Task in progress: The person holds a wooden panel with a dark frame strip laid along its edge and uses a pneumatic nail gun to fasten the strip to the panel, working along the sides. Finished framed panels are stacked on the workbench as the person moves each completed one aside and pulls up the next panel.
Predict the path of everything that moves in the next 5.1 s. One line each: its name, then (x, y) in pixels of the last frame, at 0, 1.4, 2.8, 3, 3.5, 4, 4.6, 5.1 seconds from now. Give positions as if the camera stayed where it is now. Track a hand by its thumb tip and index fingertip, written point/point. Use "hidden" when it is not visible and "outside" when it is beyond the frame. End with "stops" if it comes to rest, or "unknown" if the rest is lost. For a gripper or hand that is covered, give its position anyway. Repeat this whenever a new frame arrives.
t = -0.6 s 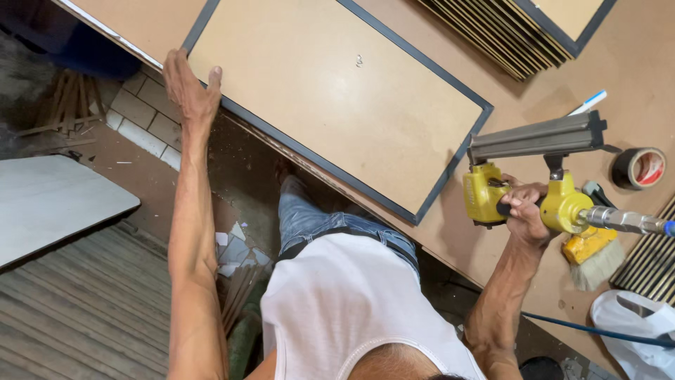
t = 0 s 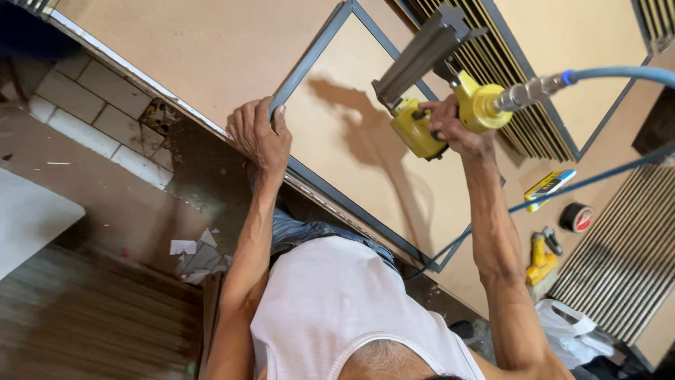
yellow pneumatic nail gun: (443, 97) (378, 104) (463, 235) (475, 227) (486, 122) (481, 117) (479, 122) (408, 191)
dark-framed wooden panel: (385, 137) (380, 136) (365, 152) (369, 158) (382, 150) (383, 167) (384, 159) (382, 136)
left hand: (282, 105)/(270, 101) (297, 118)/(287, 112) (255, 99)/(245, 95) (259, 89)/(245, 86) (314, 202)/(317, 142) (313, 206)/(318, 156) (321, 204)/(327, 146) (325, 204)/(335, 149)
right hand: (440, 126)/(449, 123) (386, 134)/(390, 129) (456, 255)/(463, 252) (470, 244)/(477, 242) (475, 128)/(486, 124) (470, 121)/(479, 113) (461, 155)/(469, 155) (430, 214)/(428, 204)

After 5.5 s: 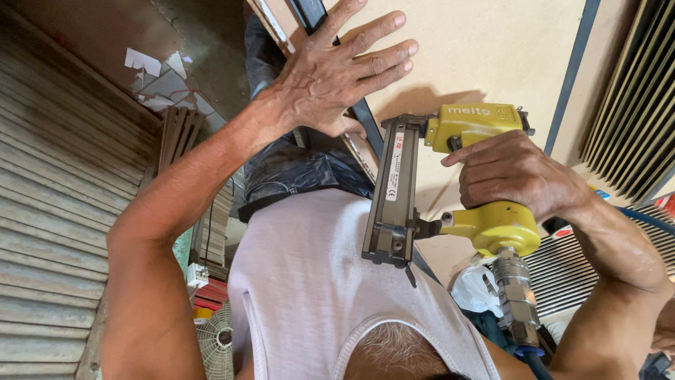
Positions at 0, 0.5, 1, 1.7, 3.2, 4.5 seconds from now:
yellow pneumatic nail gun: (456, 174) (460, 189) (463, 252) (468, 249) (453, 229) (445, 230)
dark-framed wooden panel: (469, 69) (465, 80) (465, 139) (470, 145) (415, 54) outside
left hand: (353, 130)/(408, 66) (350, 129)/(402, 61) (380, 192)/(427, 155) (378, 192)/(425, 161) outside unknown
right hand: (471, 222)/(472, 206) (467, 230)/(476, 219) (464, 275)/(471, 265) (472, 277)/(478, 266) (446, 231)/(448, 234) (435, 233)/(437, 234)

